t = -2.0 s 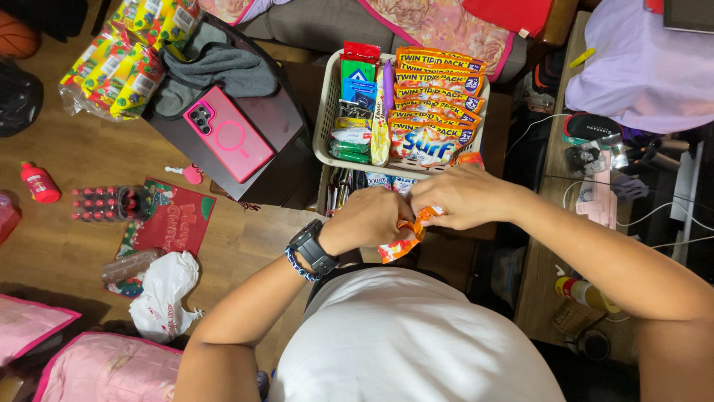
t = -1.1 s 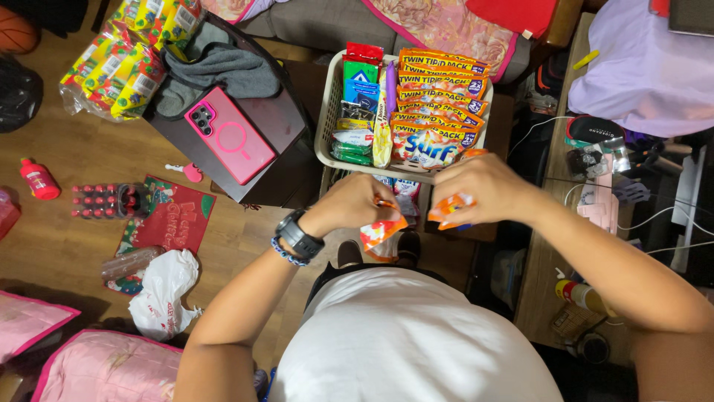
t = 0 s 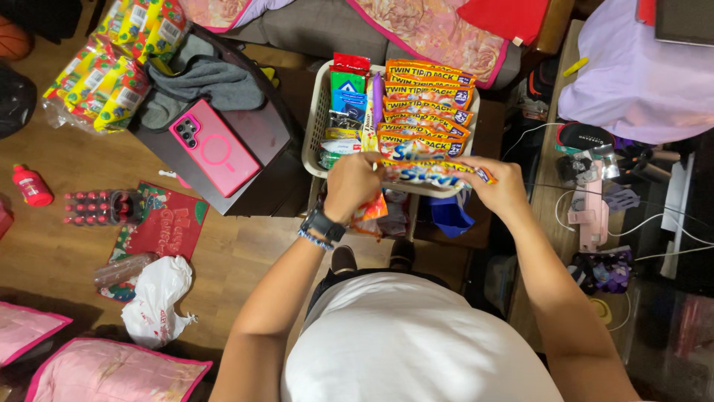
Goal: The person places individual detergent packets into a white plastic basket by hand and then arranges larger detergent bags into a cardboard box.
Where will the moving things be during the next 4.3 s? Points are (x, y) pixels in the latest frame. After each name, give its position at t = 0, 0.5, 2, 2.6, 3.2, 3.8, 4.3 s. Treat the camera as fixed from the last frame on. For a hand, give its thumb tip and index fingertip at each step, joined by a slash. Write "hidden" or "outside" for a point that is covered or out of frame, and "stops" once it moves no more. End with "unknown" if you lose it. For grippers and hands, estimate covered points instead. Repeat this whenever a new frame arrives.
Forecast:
orange Surf detergent packet: (431, 174) (421, 161) (403, 163) stops
orange Surf detergent packet: hidden hidden (340, 185) (410, 110) (429, 174) (380, 210) (376, 214)
strip of orange Surf detergent packets: (370, 212) (380, 203) (349, 228) (387, 193) (368, 207) (353, 232) (341, 236)
left hand: (387, 165)/(386, 160) (384, 146)/(381, 143) (303, 104)/(313, 85) (342, 167)/(352, 159) (361, 175)/(369, 164) (369, 186)/(362, 188) (365, 180)/(361, 186)
right hand: (458, 175)/(459, 160) (450, 162)/(448, 149) (385, 172)/(354, 163) (461, 124)/(433, 110) (485, 166)/(473, 139) (384, 181)/(384, 173) (379, 181)/(397, 184)

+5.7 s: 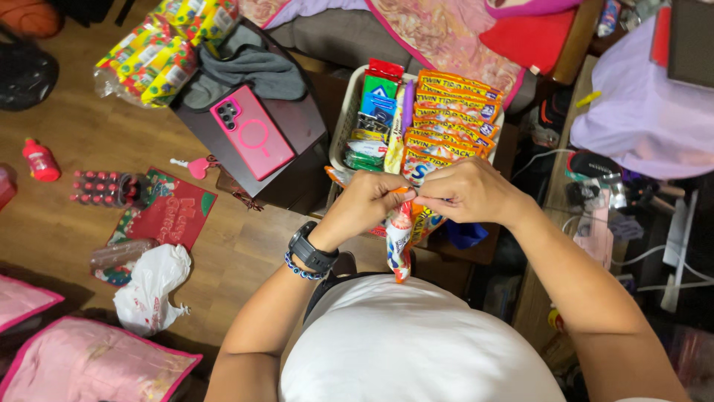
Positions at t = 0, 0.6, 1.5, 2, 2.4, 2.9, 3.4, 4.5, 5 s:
orange Surf detergent packet: (427, 217) (323, 194) (288, 111) (266, 110) (253, 110) (269, 118) (263, 116) (274, 114) (266, 108)
strip of orange Surf detergent packets: (397, 231) (290, 224) (214, 148) (199, 145) (193, 142) (198, 149) (200, 146) (214, 148) (206, 146)
left hand: (412, 197)/(410, 197) (270, 170)/(275, 160) (248, 83)/(254, 78) (237, 89)/(242, 83) (236, 80)/(239, 86) (233, 92)/(234, 84) (243, 90)/(246, 90) (257, 99)/(262, 94) (246, 96)/(251, 95)
right hand: (425, 204)/(437, 200) (303, 178)/(300, 159) (276, 87)/(283, 79) (254, 97)/(262, 91) (238, 89)/(243, 81) (256, 97)/(259, 95) (242, 95)/(256, 89) (259, 99)/(265, 95) (257, 93)/(261, 89)

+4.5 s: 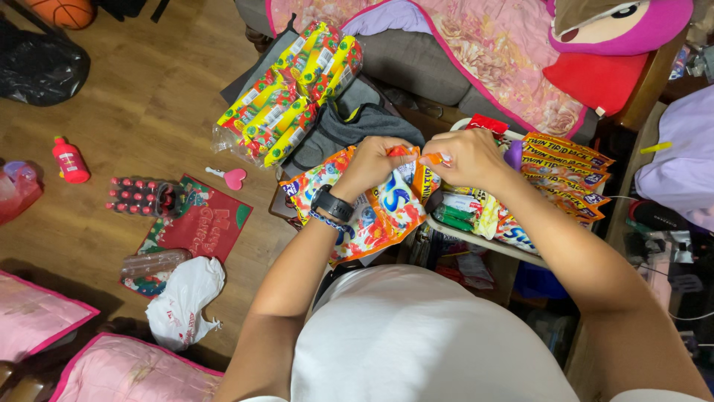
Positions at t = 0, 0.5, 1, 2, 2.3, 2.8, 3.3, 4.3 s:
orange Surf detergent packet: (433, 176) (435, 175) (434, 176) (440, 176) (442, 178) (447, 173) (444, 176) (461, 169)
left hand: (411, 159)/(413, 152) (417, 163)/(414, 158) (418, 170)/(413, 164) (414, 183)/(418, 164) (422, 178)/(420, 168) (424, 170)/(420, 165) (429, 188)/(419, 177) (424, 185)/(422, 180)
right hand: (425, 164)/(429, 159) (427, 160)/(432, 156) (426, 173)/(433, 165) (430, 187)/(434, 168) (430, 184)/(437, 172) (439, 172)/(438, 166) (434, 190)/(441, 180) (443, 180)/(448, 179)

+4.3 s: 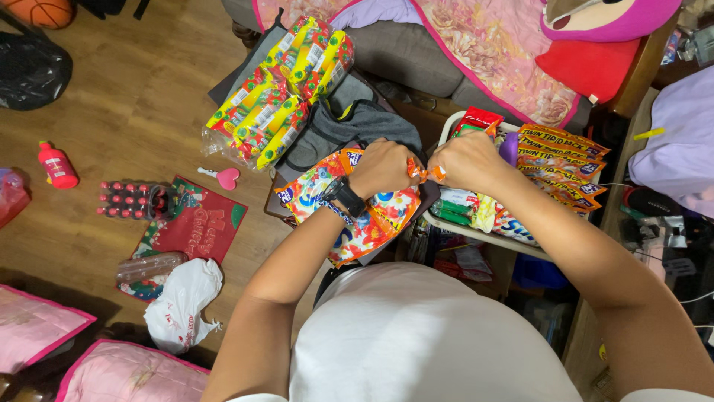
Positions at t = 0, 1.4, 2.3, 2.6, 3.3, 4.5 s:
orange Surf detergent packet: (455, 162) (542, 219) (532, 207) (524, 210) (534, 222) (543, 217)
strip of orange Surf detergent packets: (357, 209) (368, 187) (362, 179) stops
left hand: (419, 180)/(416, 175) (443, 138)/(427, 135) (526, 234)/(532, 221) (511, 224)/(511, 213) (521, 217)/(536, 196) (536, 214)/(550, 200)
right hand: (438, 174)/(442, 172) (563, 220)/(559, 206) (536, 226)/(579, 196) (552, 228)/(598, 193) (562, 237)/(576, 223) (573, 231)/(585, 213)

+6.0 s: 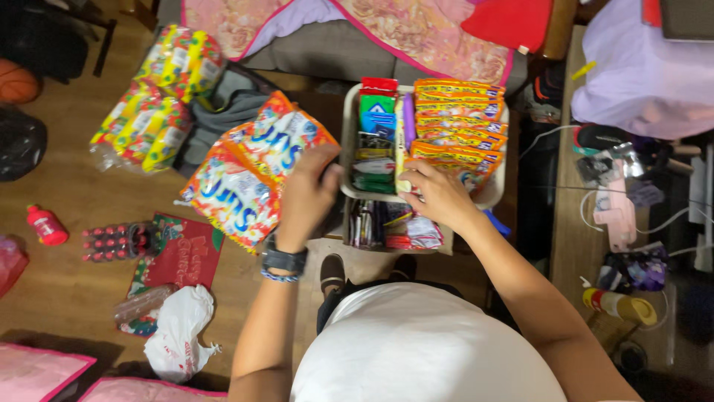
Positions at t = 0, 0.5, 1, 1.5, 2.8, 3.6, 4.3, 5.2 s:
strip of orange Surf detergent packets: (259, 170) (271, 170) (275, 197) (280, 203) (314, 214) (314, 211) (321, 210) (326, 207)
left hand: (336, 169)/(333, 150) (234, 144)/(223, 139) (242, 162)/(239, 153) (250, 165)/(249, 163) (302, 169)/(303, 171) (306, 173)/(304, 178) (315, 191)/(318, 181) (321, 186)/(322, 180)
right hand: (403, 197)/(403, 182) (290, 189)/(275, 173) (266, 165)/(262, 150) (269, 166)/(276, 162) (305, 168)/(322, 171) (323, 182)/(323, 178) (331, 184)/(331, 175) (335, 190)/(333, 176)

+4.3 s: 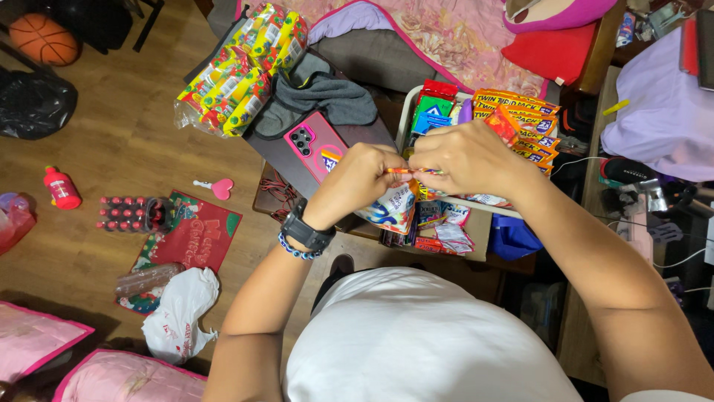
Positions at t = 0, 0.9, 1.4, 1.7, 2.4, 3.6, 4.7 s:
left hand: (406, 181)/(409, 172) (405, 178)/(406, 173) (399, 188)/(393, 178) (379, 175)/(393, 168) (403, 179)/(404, 180) (395, 182)/(390, 170) (405, 186)/(401, 190)
right hand: (420, 176)/(422, 168) (419, 183)/(420, 170) (419, 172)/(405, 167) (409, 169)/(406, 163) (415, 185)/(418, 178) (407, 181)/(405, 173) (422, 191)/(419, 180)

